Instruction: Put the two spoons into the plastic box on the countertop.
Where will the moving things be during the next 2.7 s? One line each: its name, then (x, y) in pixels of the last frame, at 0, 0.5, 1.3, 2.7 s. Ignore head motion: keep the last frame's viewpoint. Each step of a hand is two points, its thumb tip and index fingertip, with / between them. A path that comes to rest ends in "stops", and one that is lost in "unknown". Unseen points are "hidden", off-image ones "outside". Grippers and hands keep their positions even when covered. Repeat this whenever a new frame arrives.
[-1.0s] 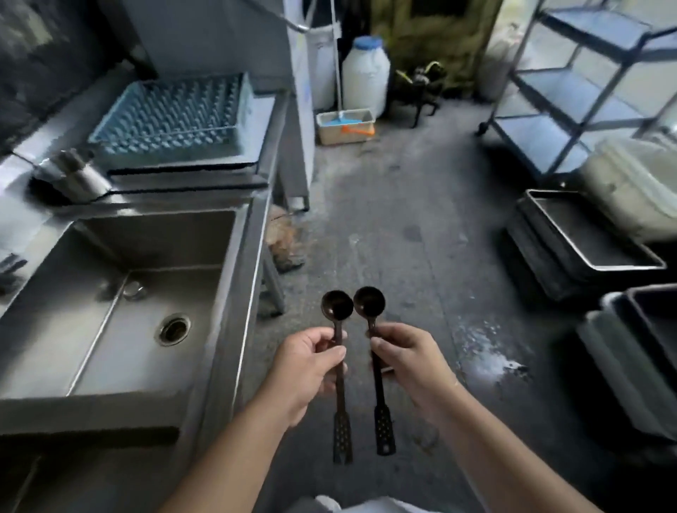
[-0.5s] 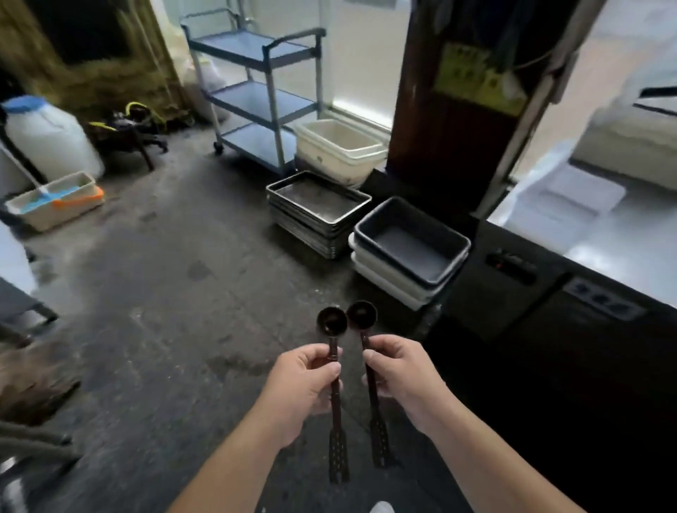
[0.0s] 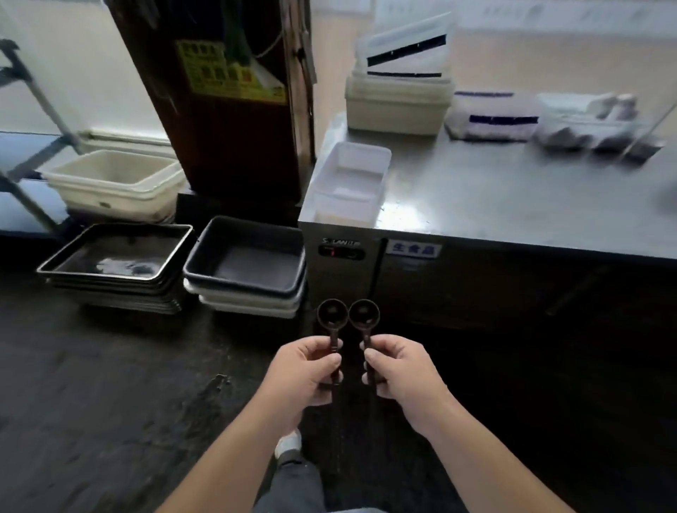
dark brown long-handled spoon: (336, 379) (313, 243) (347, 161) (345, 184)
dark brown long-handled spoon: (370, 379) (333, 246) (367, 163) (359, 186)
left hand: (340, 358)/(346, 345) (320, 228)/(326, 219) (350, 155)/(353, 148) (338, 194)/(344, 189)
right hand: (364, 352)/(353, 350) (335, 229)/(328, 223) (369, 158)/(363, 151) (357, 192)/(355, 192)

